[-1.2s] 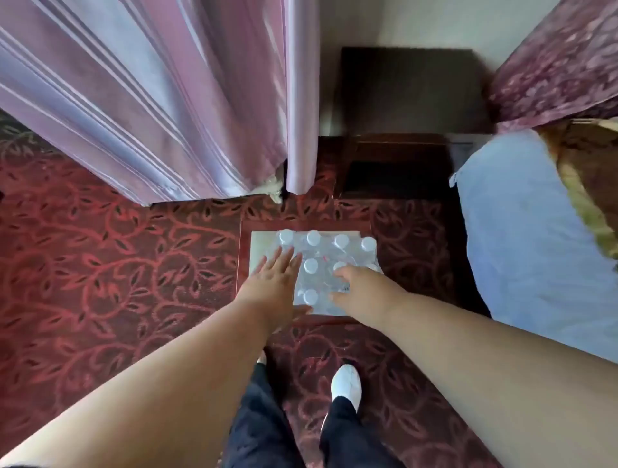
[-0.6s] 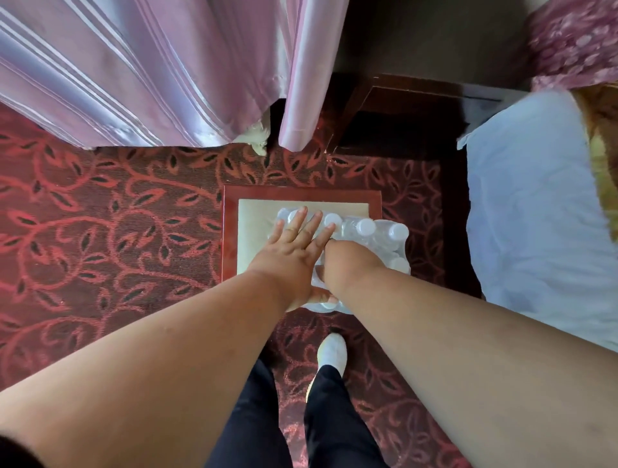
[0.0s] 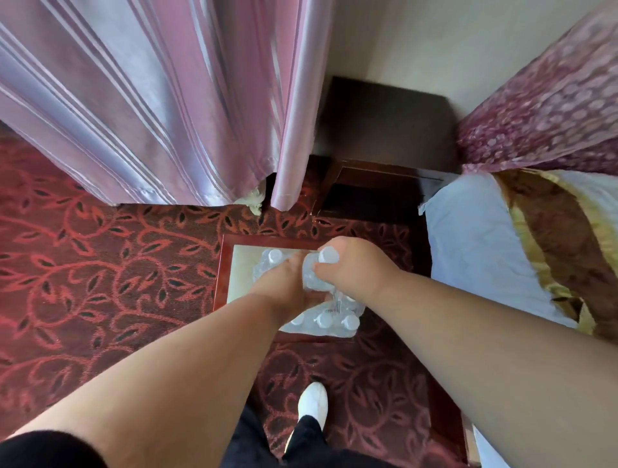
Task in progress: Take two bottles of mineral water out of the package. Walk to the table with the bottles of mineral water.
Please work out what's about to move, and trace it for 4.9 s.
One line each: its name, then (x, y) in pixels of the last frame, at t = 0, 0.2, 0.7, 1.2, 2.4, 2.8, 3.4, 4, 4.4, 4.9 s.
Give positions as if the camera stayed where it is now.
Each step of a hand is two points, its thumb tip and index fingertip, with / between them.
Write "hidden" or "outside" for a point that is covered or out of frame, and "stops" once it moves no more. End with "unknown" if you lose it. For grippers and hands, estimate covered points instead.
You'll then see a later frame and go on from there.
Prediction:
clear water bottle with white cap and red-white label: (318, 271) (319, 260) (298, 287) (296, 284) (293, 286) (291, 289) (281, 286) hidden hidden hidden
clear water bottle with white cap and red-white label: hidden hidden hidden hidden (321, 293) (319, 297) (328, 280) hidden hidden hidden
left hand: (329, 295)/(308, 253) (334, 279)/(305, 239) (307, 263)/(287, 238) (312, 271)/(301, 245) (300, 264)/(288, 241) (295, 268)/(275, 253) (303, 238)/(274, 226) unknown
right hand: (317, 266)/(323, 270) (305, 226)/(319, 243) (332, 294)/(332, 290) (323, 298)/(322, 295) (323, 236)/(317, 241) (327, 279)/(325, 293) (313, 264)/(306, 259) unknown

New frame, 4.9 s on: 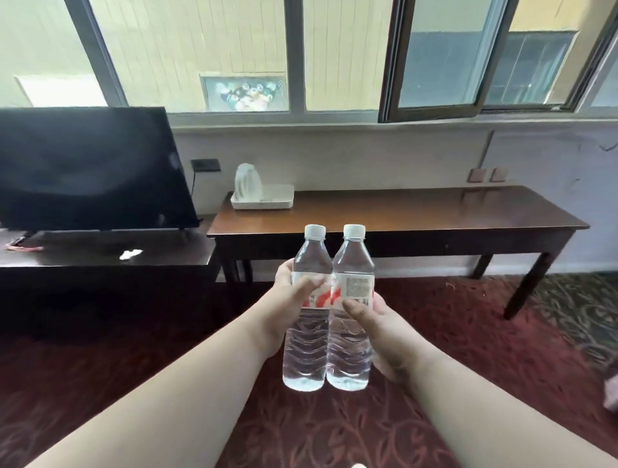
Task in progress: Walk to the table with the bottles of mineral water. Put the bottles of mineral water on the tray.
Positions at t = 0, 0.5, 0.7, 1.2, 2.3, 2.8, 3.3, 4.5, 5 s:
clear water bottle with white cap and red-white label: (308, 310) (289, 198) (281, 187) (261, 170) (266, 183) (266, 183) (266, 183) (264, 176) (269, 153)
clear water bottle with white cap and red-white label: (351, 310) (313, 199) (302, 184) (278, 173) (279, 196) (280, 190) (279, 189) (277, 185) (282, 166)
left hand: (327, 279)/(309, 261) (298, 184)/(288, 180) (286, 177)/(280, 173) (266, 169)/(267, 162) (264, 176)/(260, 165) (281, 178)/(274, 176) (278, 177)/(285, 176) (270, 186)/(267, 180) (272, 164)/(269, 158)
right hand: (339, 300)/(339, 287) (306, 191)/(304, 194) (296, 175)/(296, 182) (273, 175)/(273, 170) (278, 201)/(284, 190) (277, 199)/(281, 191) (278, 198)/(280, 190) (274, 188)/(275, 186) (277, 170)/(281, 170)

